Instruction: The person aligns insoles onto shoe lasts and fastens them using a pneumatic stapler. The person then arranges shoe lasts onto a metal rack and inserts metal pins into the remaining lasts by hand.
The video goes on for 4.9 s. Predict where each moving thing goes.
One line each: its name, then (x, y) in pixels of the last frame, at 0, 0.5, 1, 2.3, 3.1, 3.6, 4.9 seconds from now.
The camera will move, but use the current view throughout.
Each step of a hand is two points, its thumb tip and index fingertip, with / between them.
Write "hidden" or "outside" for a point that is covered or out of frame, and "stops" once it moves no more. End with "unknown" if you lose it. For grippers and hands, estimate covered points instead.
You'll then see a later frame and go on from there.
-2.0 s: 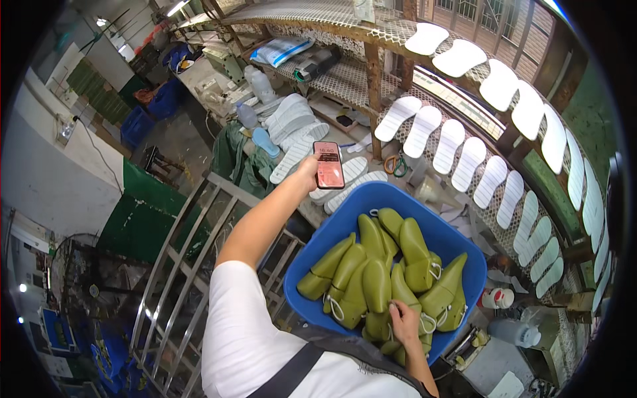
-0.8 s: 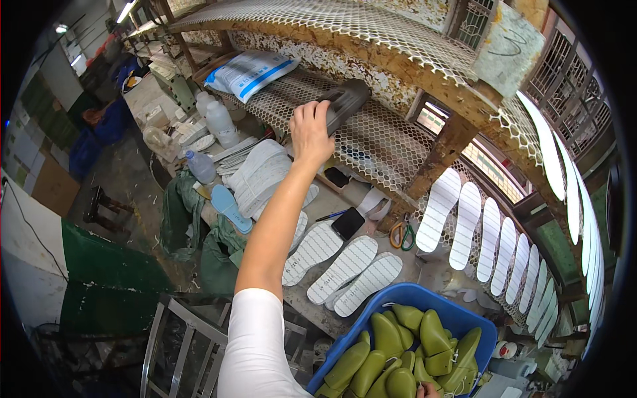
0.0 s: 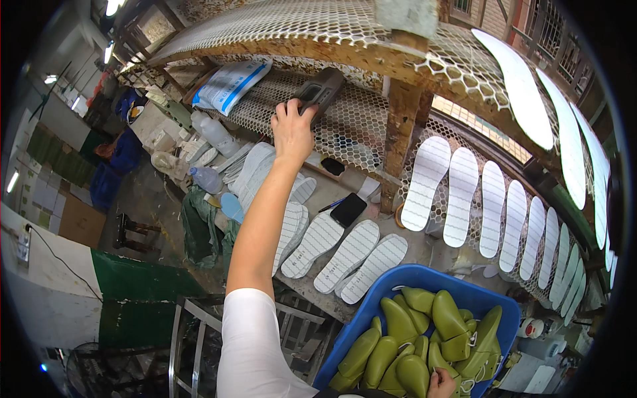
long dark box: (317, 94) (314, 113) stops
green shoe last: (437, 361) (437, 361) outside outside outside outside (359, 306)
left hand: (309, 133)/(315, 109) outside unknown
right hand: (432, 373)/(438, 367) (436, 371)/(437, 365) outside/(458, 395) unknown

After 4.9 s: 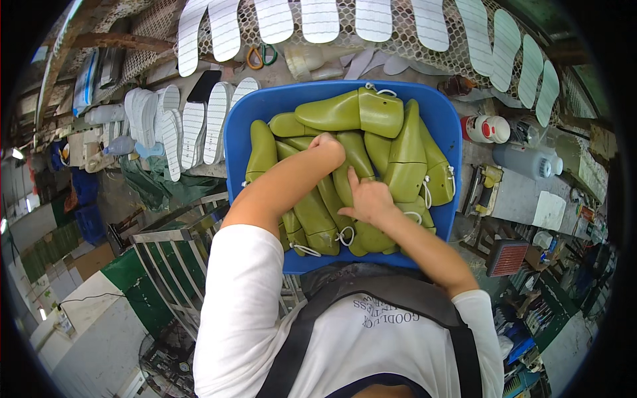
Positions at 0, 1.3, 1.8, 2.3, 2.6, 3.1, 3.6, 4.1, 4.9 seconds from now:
white insole: (431, 22) (431, 22) (431, 22) (431, 22) (431, 22) (431, 22) (431, 22) (431, 22) outside
green shoe last: hidden (285, 264) (371, 279) (360, 209) (358, 234) (344, 241) (321, 250) (323, 251) (312, 225)
left hand: (319, 163)/(318, 160) (283, 280)/(248, 278) (288, 287)/(245, 281) (327, 199)/(370, 207) (342, 173)/(375, 180) (332, 248)/(362, 223) (327, 256)/(338, 235) (332, 257)/(329, 232) (305, 239)/(331, 209)
right hand: (341, 211)/(356, 176) (283, 177)/(259, 189) (356, 218)/(345, 228) (385, 315)/(398, 302) (348, 355)/(356, 349) (435, 305)/(436, 275) (368, 276)/(368, 267) (348, 269)/(341, 244) (415, 21)/(445, 2)

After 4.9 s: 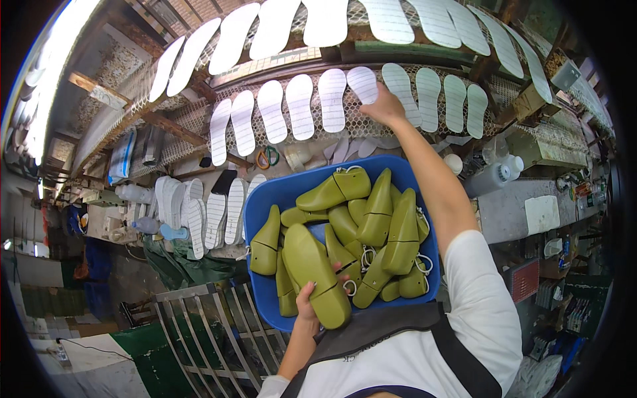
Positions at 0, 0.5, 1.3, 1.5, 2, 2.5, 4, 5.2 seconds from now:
yellow pneumatic stapler: (463, 221) (463, 221) (463, 221) (460, 214) (468, 222) (489, 266) (438, 214) (458, 215)
white insole: (364, 88) (396, 265) (451, 287) (420, 280) (417, 297) (420, 317) (370, 248) (370, 248)
white insole: (400, 90) (400, 90) (400, 90) (400, 90) (400, 90) (400, 90) (400, 90) (404, 270)
green shoe last: (315, 274) (379, 261) (440, 293) (417, 283) (412, 304) (417, 317) (359, 255) (359, 255)
green shoe last: (401, 233) (401, 233) (401, 233) (401, 233) (401, 233) (401, 233) (401, 233) (386, 264)
left hand: (309, 282)/(329, 262) (384, 300)/(391, 270) (424, 317)/(420, 289) (391, 288)/(395, 280) (398, 303)/(399, 290) (419, 338)/(411, 302) (420, 241)/(391, 209) (408, 305)/(409, 270)
right hand: (360, 108)/(378, 85) (408, 278)/(424, 226) (444, 225)/(425, 225) (461, 223)/(474, 213) (462, 225)/(463, 226) (478, 284)/(477, 267) (446, 206)/(452, 206) (436, 261)/(437, 212)

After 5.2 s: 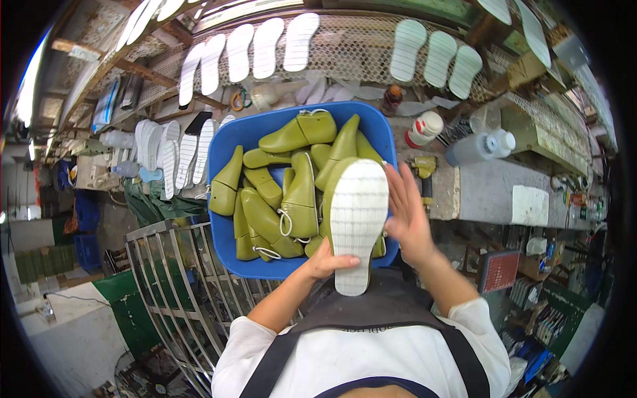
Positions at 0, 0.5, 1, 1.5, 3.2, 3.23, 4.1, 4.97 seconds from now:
yellow pneumatic stapler: (424, 174) (424, 174) (422, 177) (456, 210) (422, 171) stops
white insole: (356, 225) (387, 256) (335, 243) (359, 234) (287, 194) stops
white insole: (407, 50) (407, 50) (407, 50) hidden (403, 48) (401, 48) (364, 237) (356, 260)
green shoe last: (338, 214) (373, 253) (338, 250) (348, 241) (271, 200) stops
green shoe last: (340, 149) (340, 149) (340, 149) (340, 149) (344, 150) (342, 150) (354, 234) (349, 249)
left hand: (354, 264)/(365, 227) (370, 298)/(379, 262) (344, 270)/(348, 255) (363, 260)/(365, 240) (354, 164)/(330, 129) (352, 162)/(327, 128) (363, 268)/(372, 234) (362, 292)/(361, 264)
right hand: (385, 219)/(400, 166) (395, 246)/(368, 219) (424, 184)/(440, 176) (441, 227)/(436, 209) (387, 59)/(409, 37) (387, 60)/(408, 36) (379, 250)/(403, 193) (420, 187)/(411, 176)

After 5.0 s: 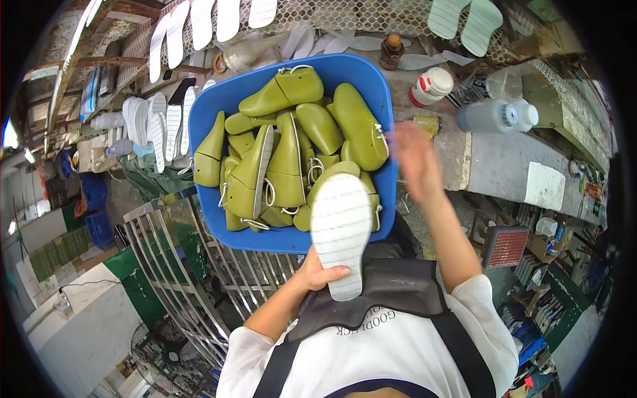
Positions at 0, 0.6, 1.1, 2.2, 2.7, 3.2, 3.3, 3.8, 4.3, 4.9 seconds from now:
yellow pneumatic stapler: (426, 127) (452, 186) (432, 245) (419, 138) (419, 138) (419, 138) (419, 138) (419, 138) (419, 138) (422, 130)
white insole: (341, 235) (347, 212) (325, 204) (236, 148) stops
white insole: (447, 16) (447, 16) hidden (445, 7) (391, 43) (361, 160) (331, 188) (355, 215) (358, 243) (316, 224)
green shoe last: (333, 224) (340, 217) (320, 211) (226, 143) stops
green shoe last: (318, 127) (318, 127) (318, 127) (324, 122) (330, 144) (305, 228) (315, 234) (336, 205) (355, 239) (325, 228)
left hand: (344, 273)/(349, 238) (349, 237)/(351, 208) (325, 218)/(334, 203) (339, 138)/(306, 108) (332, 129)/(313, 108) (279, 243)/(321, 201) (303, 235)/(336, 212) (346, 256)/(357, 208) (353, 282)/(363, 227) (325, 248)/(331, 228)
right hand: (419, 157)/(411, 140) (437, 208)/(429, 185) (439, 236)/(433, 219) (421, 8)/outside (391, 112)/(398, 44) (364, 249)/(374, 169) (341, 266)/(338, 199) (385, 237)/(413, 158) (361, 234)/(354, 196) (424, 147)/(435, 139)

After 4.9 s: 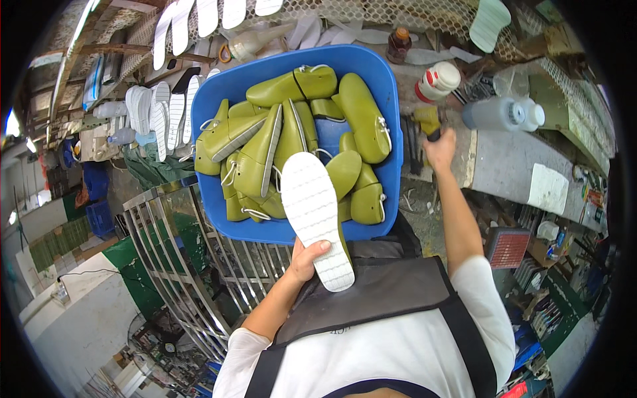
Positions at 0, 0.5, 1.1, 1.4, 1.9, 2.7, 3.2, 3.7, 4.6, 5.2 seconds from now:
yellow pneumatic stapler: (425, 126) (394, 212) (388, 264) (455, 190) (432, 126) (426, 126) stops
white insole: (316, 221) (343, 215) (318, 206) (278, 198) (235, 153) stops
green shoe last: (324, 225) (330, 221) (310, 214) (272, 204) (219, 163) stops
green shoe last: (364, 117) (364, 117) (364, 117) (364, 117) (364, 117) (361, 115) (418, 179) (389, 186) (302, 225) (312, 247)
left hand: (325, 246)/(331, 225) (344, 237)/(345, 203) (321, 215)/(330, 202) (285, 210)/(277, 189) (295, 132)/(292, 123) (334, 112)/(333, 99) (333, 108)/(336, 99) (333, 122)/(334, 112) (286, 211)/(319, 194) (288, 196)/(335, 157)
right hand: (427, 144)/(438, 136) (400, 242)/(394, 207) (385, 278)/(381, 251) (436, 201)/(433, 195) (436, 122)/(442, 123) (365, 131)/(367, 100) (433, 184)/(436, 161) (406, 188)/(407, 168) (318, 239)/(318, 235) outside/(314, 389)

